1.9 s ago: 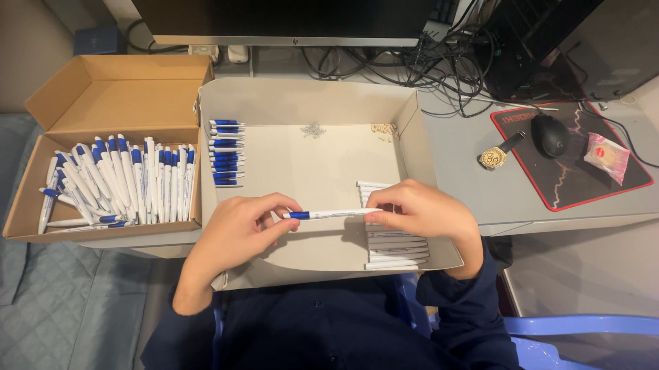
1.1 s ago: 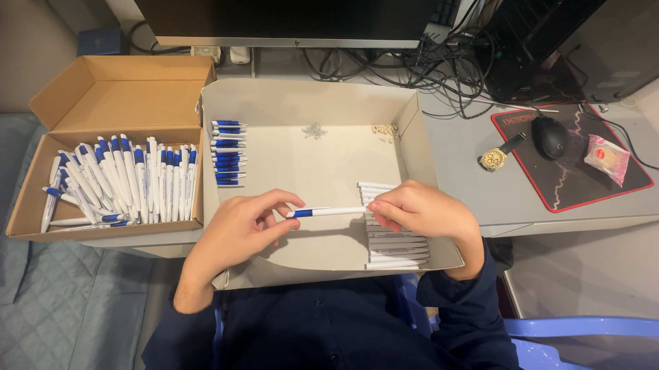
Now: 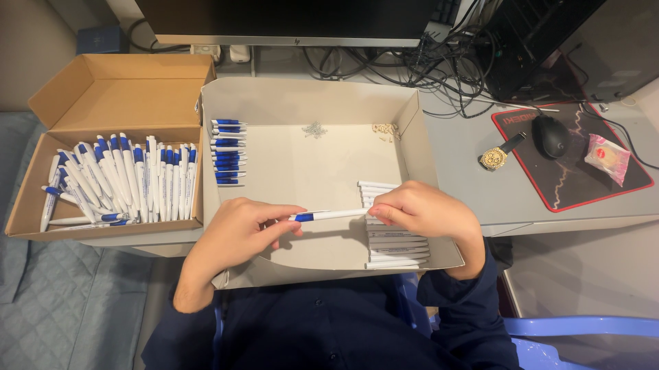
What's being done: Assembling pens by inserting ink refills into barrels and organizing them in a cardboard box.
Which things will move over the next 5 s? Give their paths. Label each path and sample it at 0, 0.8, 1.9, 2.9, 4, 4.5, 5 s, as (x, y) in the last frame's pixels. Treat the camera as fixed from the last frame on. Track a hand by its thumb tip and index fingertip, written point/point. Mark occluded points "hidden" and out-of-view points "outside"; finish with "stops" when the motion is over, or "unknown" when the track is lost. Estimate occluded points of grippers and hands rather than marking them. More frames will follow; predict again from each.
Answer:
left hand: (292, 225)/(307, 214) (290, 222)/(306, 224) (293, 220)/(299, 239) (296, 223)/(307, 218) (292, 225)/(304, 224) (292, 225)/(303, 231) (294, 221)/(301, 234)
right hand: (376, 207)/(394, 224) (374, 209)/(382, 225) (374, 212)/(368, 218) (373, 206)/(373, 219) (374, 210)/(373, 220) (374, 213)/(372, 217) (373, 215)/(368, 214)

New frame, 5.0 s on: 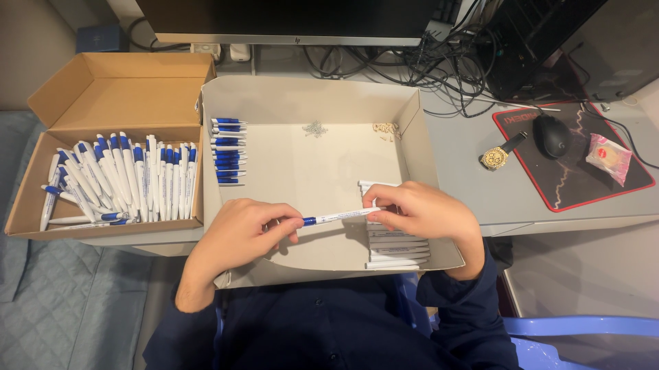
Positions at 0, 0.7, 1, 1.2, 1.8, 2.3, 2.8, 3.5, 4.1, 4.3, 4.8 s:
left hand: (294, 220)/(301, 234) (299, 223)/(308, 218) (294, 224)/(306, 216) (293, 225)/(306, 219) (292, 222)/(306, 221) (291, 220)/(302, 225) (291, 217)/(300, 231) (295, 214)/(294, 245) (301, 233)/(307, 209) (298, 230)/(306, 201) (293, 222)/(306, 210)
right hand: (374, 214)/(369, 214) (376, 204)/(373, 218) (375, 202)/(381, 220) (376, 202)/(382, 221) (376, 208)/(374, 218) (374, 211)/(371, 217) (375, 214)/(371, 215) (375, 215)/(370, 213) (376, 202)/(373, 216) stops

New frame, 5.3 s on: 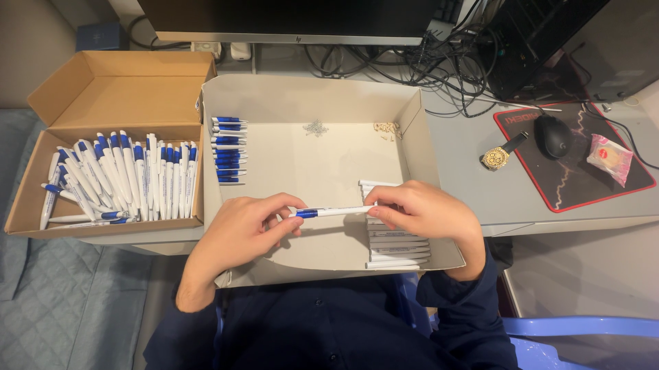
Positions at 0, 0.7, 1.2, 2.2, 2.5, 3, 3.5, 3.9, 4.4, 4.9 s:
left hand: (293, 220)/(307, 213) (294, 220)/(306, 219) (294, 219)/(305, 226) (301, 229)/(307, 200) (296, 222)/(307, 209) (295, 220)/(307, 221) (294, 217)/(303, 227) (294, 215)/(299, 235) (296, 214)/(298, 237) (304, 231)/(310, 203)

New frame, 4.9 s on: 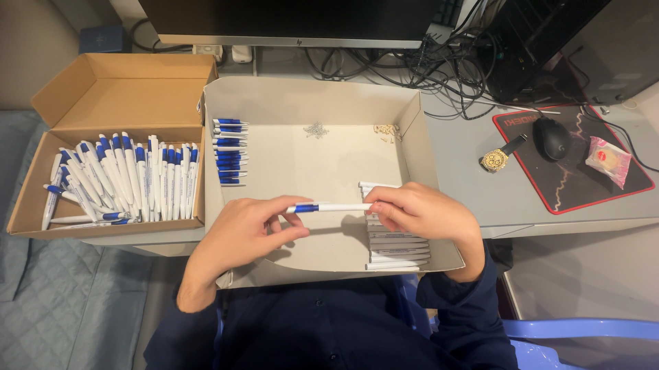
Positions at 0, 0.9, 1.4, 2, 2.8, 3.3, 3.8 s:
blue pen cap with white clip: (306, 208) (306, 214) (306, 211) (295, 198) (342, 107) (390, 110) (392, 116)
left hand: (305, 232)/(310, 204) (297, 220)/(308, 224) (295, 208)/(298, 235) (281, 200)/(297, 200) (331, 106)/(334, 117) (377, 106)/(376, 116) (380, 108)/(377, 107)

